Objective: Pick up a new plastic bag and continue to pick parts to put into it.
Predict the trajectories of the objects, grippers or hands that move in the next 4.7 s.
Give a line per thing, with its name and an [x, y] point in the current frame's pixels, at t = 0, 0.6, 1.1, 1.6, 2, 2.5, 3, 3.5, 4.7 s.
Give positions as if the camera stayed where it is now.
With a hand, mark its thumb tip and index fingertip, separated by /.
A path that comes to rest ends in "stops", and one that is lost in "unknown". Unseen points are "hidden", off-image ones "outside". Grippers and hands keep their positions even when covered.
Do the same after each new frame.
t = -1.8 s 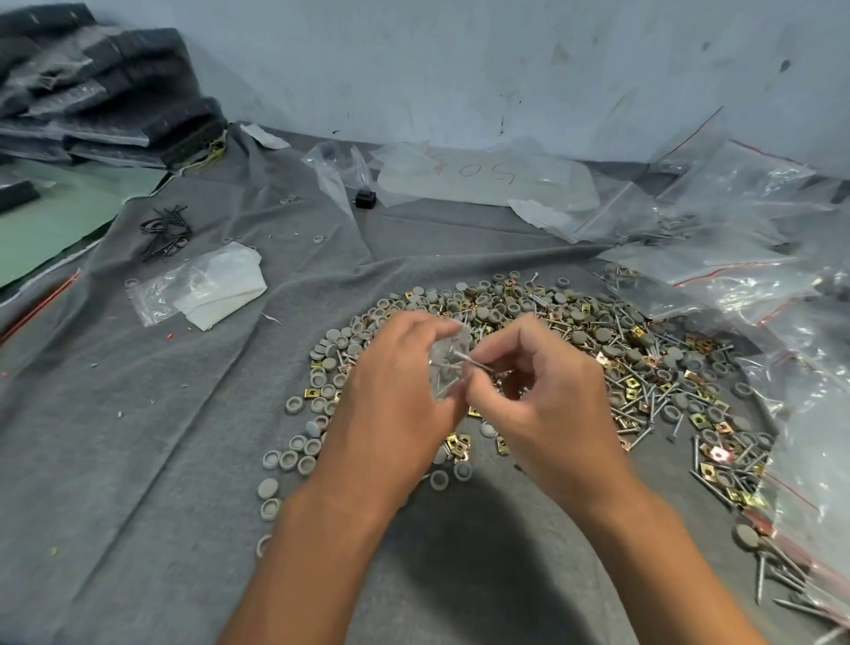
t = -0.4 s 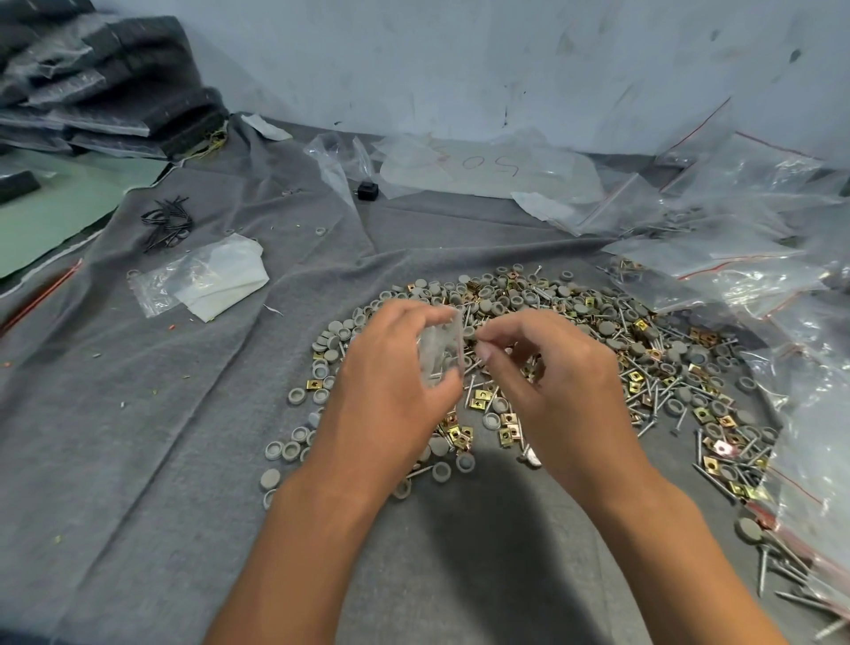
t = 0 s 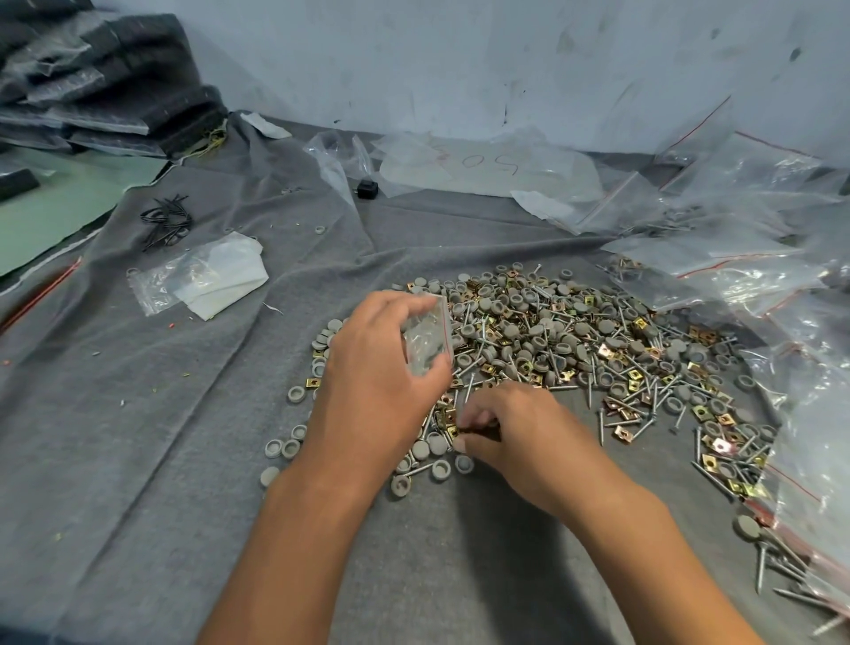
small clear zip bag: [426, 338] [431, 341] [464, 359] [462, 357] [463, 355] [437, 342] [435, 342] [455, 355] [428, 335]
silver screw: hidden [511, 406] [486, 345] hidden hidden hidden hidden hidden hidden
small square metal clip: hidden [472, 467] [472, 467] [472, 467] [472, 467] [474, 456] [493, 402] hidden hidden
left hand: [446, 349]/[436, 292] [452, 353]/[445, 294] [485, 378]/[481, 314] [484, 376]/[480, 311] [476, 374]/[478, 312] [458, 355]/[454, 295] [456, 356]/[452, 295] [474, 374]/[471, 310] [444, 346]/[437, 289]
right hand: [451, 435]/[460, 423] [481, 422]/[486, 414] [480, 359]/[498, 341] [499, 333]/[498, 301] [499, 353]/[494, 336] [464, 457]/[472, 451] [466, 401]/[464, 400] [478, 341]/[487, 327] [442, 419]/[450, 413]

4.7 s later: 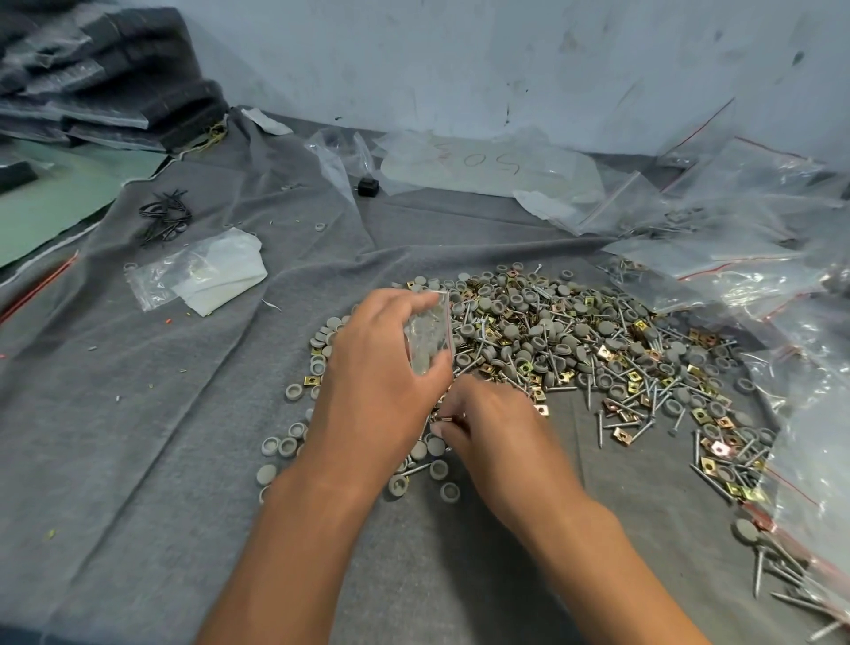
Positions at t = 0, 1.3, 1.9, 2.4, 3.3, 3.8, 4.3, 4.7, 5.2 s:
small clear zip bag: [428, 334] [464, 354] [516, 390] [514, 387] [516, 378] [523, 367] [523, 381] [520, 388] [527, 396]
left hand: [444, 346]/[437, 288] [468, 373]/[489, 312] [526, 369]/[507, 308] [523, 355]/[496, 300] [508, 341]/[471, 306] [486, 340]/[454, 303] [506, 347]/[463, 302] [509, 354]/[470, 323] [523, 362]/[471, 318]
right hand: [441, 419]/[449, 413] [518, 341]/[495, 313] [553, 324]/[542, 317] [544, 334]/[546, 341] [527, 340]/[538, 328] [546, 327]/[564, 307] [525, 346]/[557, 304] [523, 355]/[555, 307] [522, 357]/[556, 314]

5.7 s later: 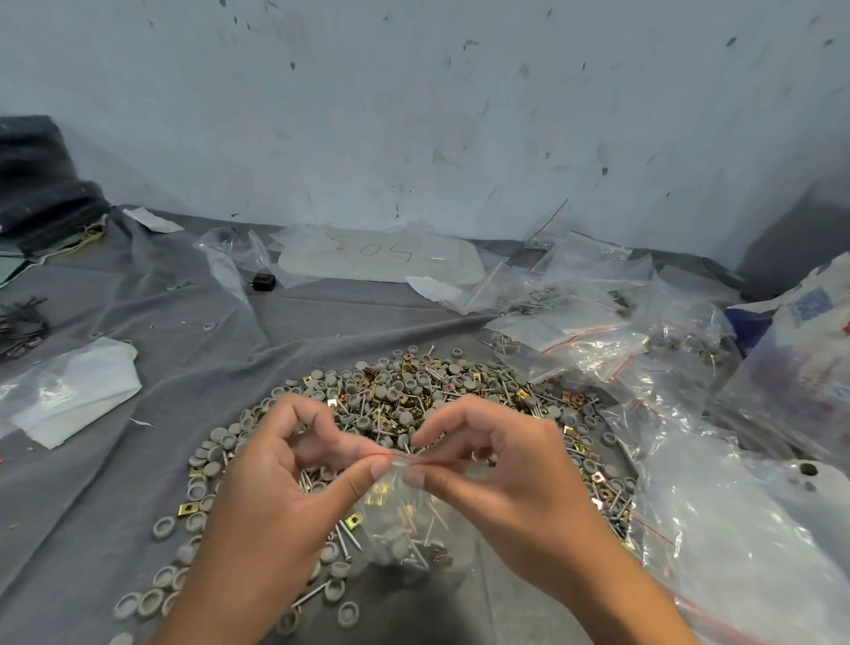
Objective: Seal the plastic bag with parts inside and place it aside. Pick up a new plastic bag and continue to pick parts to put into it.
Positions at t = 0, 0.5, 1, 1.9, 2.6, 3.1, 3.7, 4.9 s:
small clear zip bag: [412, 512] [515, 290] hidden hidden hidden hidden hidden hidden
small clear zip bag: hidden hidden hidden [438, 436] [406, 431] [310, 420] [367, 439] [397, 484]
small clear zip bag: hidden hidden hidden [438, 442] [403, 476] [415, 488] stops
silver screw: hidden hidden hidden hidden hidden [531, 499] [534, 521] [413, 485]
left hand: [392, 463]/[332, 441] [354, 433]/[324, 382] [350, 417]/[336, 383] [395, 444]/[402, 435] [403, 443]/[380, 423] [308, 424]/[319, 399] [357, 451]/[376, 428] [427, 502]/[422, 439]
right hand: [400, 480]/[411, 447] [539, 271]/[545, 266] [696, 542]/[722, 506] [494, 397]/[479, 407] [410, 457]/[389, 468] [533, 475]/[539, 454] [536, 500]/[539, 502] [421, 485]/[415, 450]

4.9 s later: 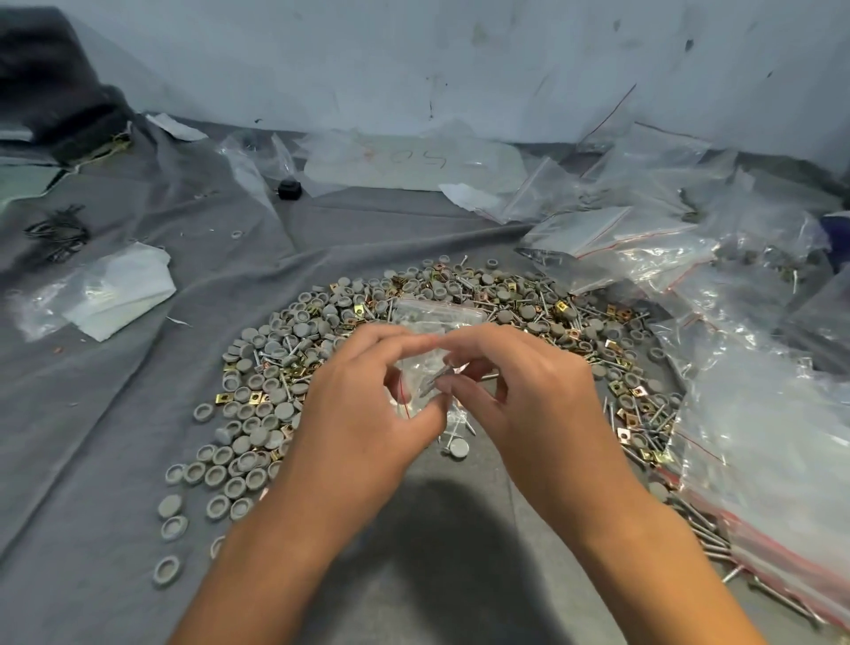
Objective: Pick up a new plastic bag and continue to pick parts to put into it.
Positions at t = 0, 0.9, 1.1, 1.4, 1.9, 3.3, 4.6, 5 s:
small clear zip bag: [418, 379] [375, 336] [385, 346] [396, 350] [402, 354] [383, 294] [406, 375] [410, 373]
silver screw: hidden hidden hidden hidden hidden hidden [561, 369] [476, 347]
left hand: [449, 398]/[446, 336] [396, 348]/[383, 287] [407, 363]/[395, 299] [420, 371]/[406, 304] [423, 375]/[412, 305] [319, 301]/[335, 244] [426, 396]/[436, 346] [434, 401]/[432, 334]
right hand: [444, 382]/[438, 345] [534, 424]/[541, 411] [538, 434]/[539, 416] [541, 426]/[525, 401] [538, 422]/[553, 432] [496, 323]/[490, 368] [562, 363]/[579, 391] [470, 354]/[475, 362]

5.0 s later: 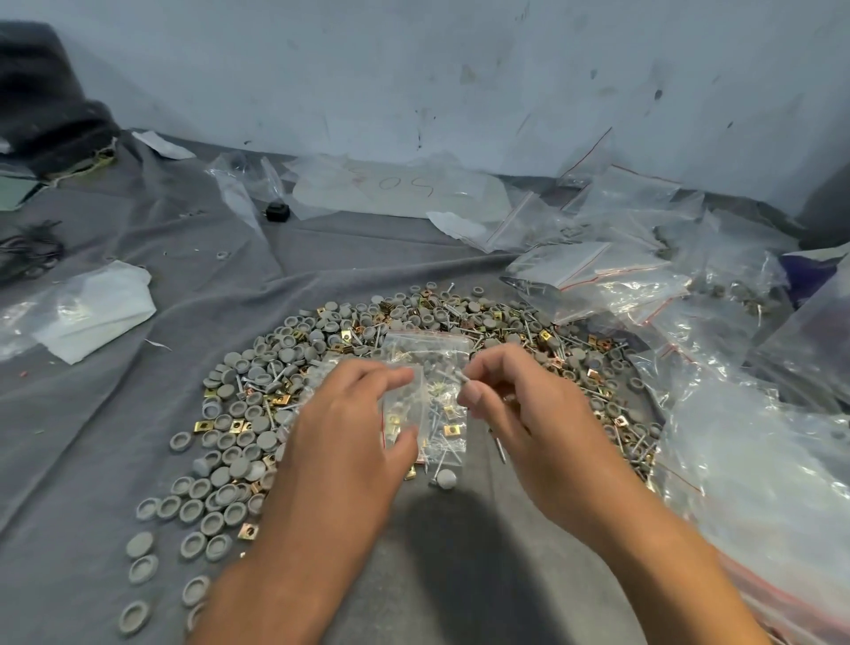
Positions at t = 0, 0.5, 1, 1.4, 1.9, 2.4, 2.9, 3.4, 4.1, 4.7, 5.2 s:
left hand: [422, 432]/[421, 365] [422, 433]/[423, 368] [416, 420]/[409, 351] [416, 424]/[410, 352] [421, 424]/[417, 354] [417, 428]/[413, 359] [415, 430]/[413, 366] [412, 420]/[401, 346] [405, 417]/[395, 345] [407, 416]/[397, 347] [413, 423]/[403, 349]
right hand: [460, 386]/[464, 394] [428, 407]/[428, 391] [504, 455]/[508, 438] [538, 451]/[538, 445] [524, 455]/[534, 449] [468, 400]/[485, 396] [395, 396]/[398, 382] [504, 464]/[501, 456] [447, 429]/[445, 417] [451, 430]/[451, 421] [467, 394]/[465, 391]

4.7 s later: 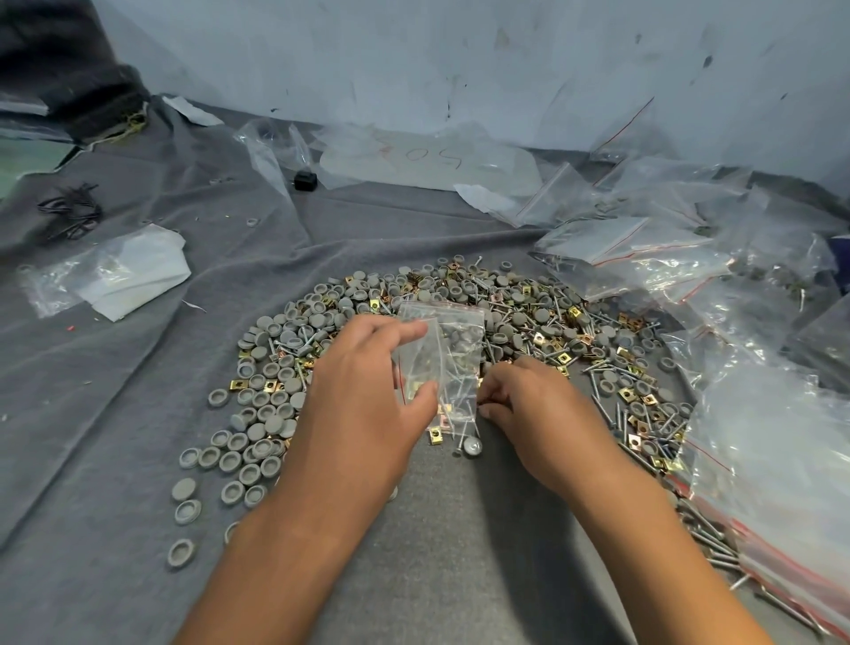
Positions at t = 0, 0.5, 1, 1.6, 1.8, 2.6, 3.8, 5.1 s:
small clear zip bag: [420, 363] [423, 368] [422, 371] [387, 348] [386, 343] [391, 346] [395, 350] [405, 348]
small clear zip bag: [449, 366] [449, 366] [449, 366] [462, 358] [547, 318] [520, 326] stops
left hand: [441, 380]/[434, 312] [447, 388]/[438, 315] [447, 392]/[439, 321] [413, 368]/[401, 298] [412, 366]/[399, 294] [414, 364]/[402, 299] [416, 371]/[404, 306] [432, 363]/[420, 289]
right hand: [479, 399]/[479, 391] [497, 364]/[495, 361] [442, 364]/[441, 353] [498, 356]/[513, 345] [582, 317]/[594, 316] [445, 415]/[449, 400] [431, 429]/[436, 424] [431, 287]/[415, 266]

